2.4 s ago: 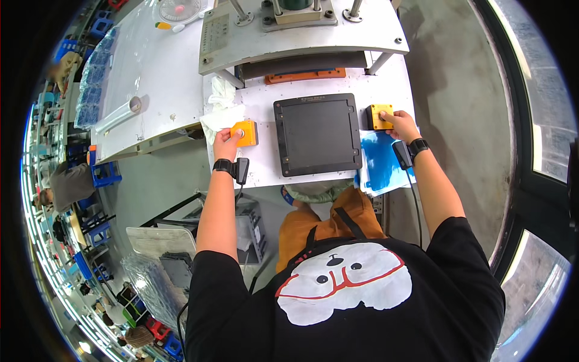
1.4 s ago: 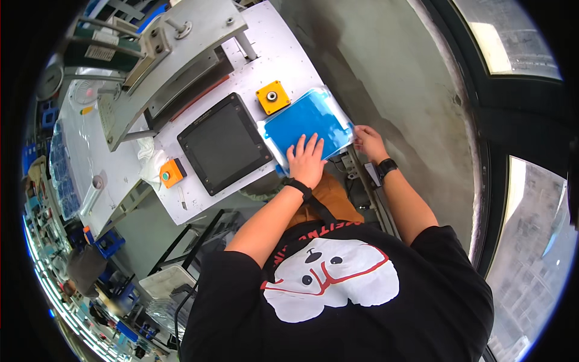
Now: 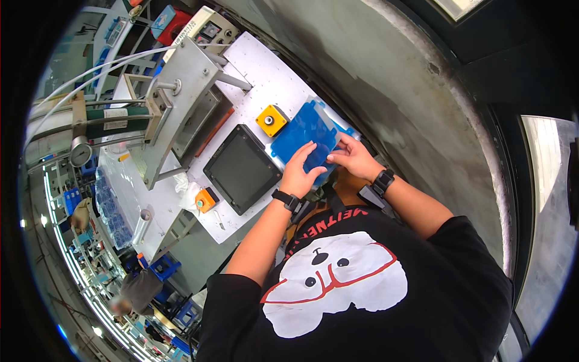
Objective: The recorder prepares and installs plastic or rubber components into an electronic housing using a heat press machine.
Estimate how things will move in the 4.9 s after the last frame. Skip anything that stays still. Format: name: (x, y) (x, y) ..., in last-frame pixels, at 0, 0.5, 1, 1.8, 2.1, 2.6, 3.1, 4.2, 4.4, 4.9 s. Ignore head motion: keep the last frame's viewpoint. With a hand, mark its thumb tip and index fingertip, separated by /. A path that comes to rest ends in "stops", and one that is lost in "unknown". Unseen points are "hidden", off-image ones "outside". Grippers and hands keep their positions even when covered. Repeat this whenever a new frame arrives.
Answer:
blue adhesive film sheet: (305, 138) (305, 133) (302, 133) (308, 138) (312, 143) (274, 152) (223, 175) (246, 265) (251, 272) (247, 253)
clear backing liner: hidden hidden hidden hidden hidden (272, 149) (219, 174) (234, 277) (238, 281) (272, 241)
left hand: (323, 170)/(315, 144) (326, 158)/(309, 132) (310, 144)/(310, 147) (312, 148)/(308, 153) (289, 150)/(285, 154) (245, 158)/(242, 157) (195, 204)/(189, 199) (245, 294)/(233, 285) (238, 292)/(237, 284) (219, 269)/(222, 266)
right hand: (330, 156)/(326, 135) (322, 165)/(318, 137) (321, 152)/(316, 135) (332, 135)/(328, 141) (338, 139)/(341, 139) (322, 149)/(315, 126) (315, 167)/(300, 140) (242, 287)/(245, 287) (245, 293)/(250, 293) (293, 243)/(296, 250)

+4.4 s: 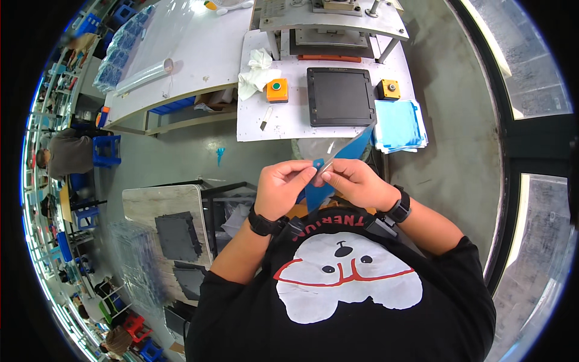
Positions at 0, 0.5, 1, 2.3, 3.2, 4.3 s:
blue adhesive film sheet: (337, 161) (294, 159) (273, 165) (324, 108) (345, 96) (339, 102)
clear backing liner: (331, 155) (331, 163) (319, 196) hidden hidden hidden
left hand: (311, 171)/(315, 162) (258, 148)/(264, 149) (232, 162)/(241, 160) (289, 102)/(294, 97) (313, 107)/(312, 98) (312, 122)/(299, 133)
right hand: (327, 175)/(323, 182) (355, 176)/(351, 184) (345, 182)/(345, 186) (376, 116)/(366, 116) (377, 87)/(365, 90) (364, 77)/(365, 81)

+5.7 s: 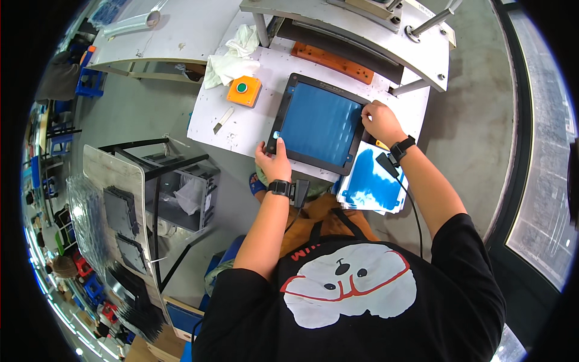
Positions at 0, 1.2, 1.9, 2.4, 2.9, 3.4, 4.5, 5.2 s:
left hand: (279, 139)/(263, 142) (274, 148)/(264, 145) (265, 157)/(266, 155) (270, 155)/(267, 149) (273, 149)/(278, 134) (271, 147)/(274, 130) (288, 95)/(289, 93) (276, 144)/(276, 139)
right hand: (366, 115)/(365, 114) (299, 137)/(285, 136) (289, 135)/(284, 134) (302, 126)/(296, 123) (355, 178)/(353, 159) (351, 181)/(350, 159) (364, 121)/(363, 123) (351, 165)/(351, 164)

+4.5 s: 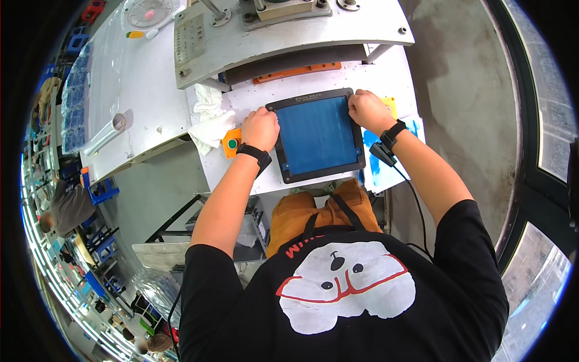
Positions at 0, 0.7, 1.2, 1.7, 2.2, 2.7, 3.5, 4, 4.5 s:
dark gray flat panel: (192, 281) (192, 281) (192, 281) (192, 281) (192, 281) (192, 277) (182, 305) (260, 243) (326, 174)
left hand: (274, 122)/(274, 120) (289, 170)/(287, 166) (285, 166)/(284, 163) (283, 163)/(282, 163) (243, 240)/(239, 240) (206, 268)/(202, 268) (211, 303)/(211, 305) (222, 268)/(219, 262) (301, 216)/(294, 207)
right hand: (354, 106)/(355, 108) (363, 153)/(363, 152) (362, 150)/(362, 150) (360, 146)/(360, 147) (368, 166)/(369, 163) (281, 233)/(280, 228) (208, 272)/(213, 262) (296, 231)/(289, 223) (344, 180)/(340, 173)

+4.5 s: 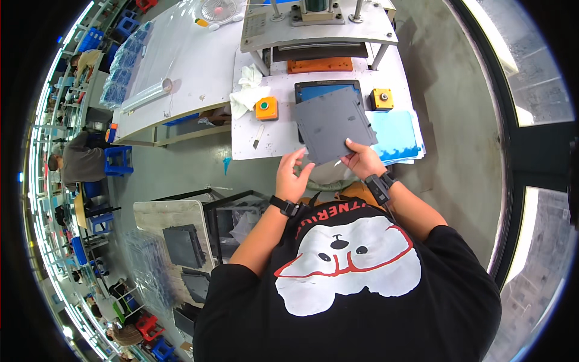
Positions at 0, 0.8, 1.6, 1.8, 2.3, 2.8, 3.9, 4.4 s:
dark gray flat panel: (334, 125) (332, 112) stops
left hand: (309, 163)/(305, 152) (308, 127)/(309, 126) (308, 126)/(307, 125) (308, 127)/(307, 125) (307, 125)/(303, 118) (314, 130)/(326, 98) (314, 133)/(326, 104) (323, 152)/(329, 130)
right hand: (348, 138)/(345, 135) (353, 135)/(357, 131) (354, 137)/(363, 126) (355, 136)/(362, 125) (368, 123)/(372, 115) (352, 126)/(337, 96) (348, 132)/(332, 105) (342, 150)/(336, 128)

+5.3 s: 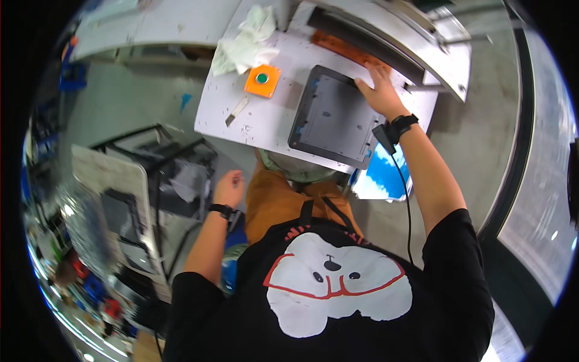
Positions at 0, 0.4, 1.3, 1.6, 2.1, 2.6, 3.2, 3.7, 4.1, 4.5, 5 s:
panel laminated with blue film: hidden hidden (368, 36) (365, 43) (356, 80) (270, 156) (140, 246) (157, 252) (143, 242) (140, 238) (135, 235)
left hand: (240, 180)/(239, 173) (245, 226)/(244, 226) (247, 203)/(248, 203) (246, 197)/(246, 197) (229, 180)/(230, 179) (248, 190)/(252, 182) (152, 260)/(154, 258) (170, 265)/(172, 262) (153, 253)/(158, 252) (149, 251)/(159, 249) (226, 221)/(231, 223)
right hand: (357, 80)/(366, 64) (352, 58)/(365, 44) (390, 53)/(384, 48) (385, 62)/(378, 59) (367, 110)/(362, 112) (310, 179)/(309, 181) (299, 162)/(299, 158) (262, 160)/(265, 154) (246, 156)/(248, 152) (281, 140)/(286, 136) (336, 107)/(341, 91)

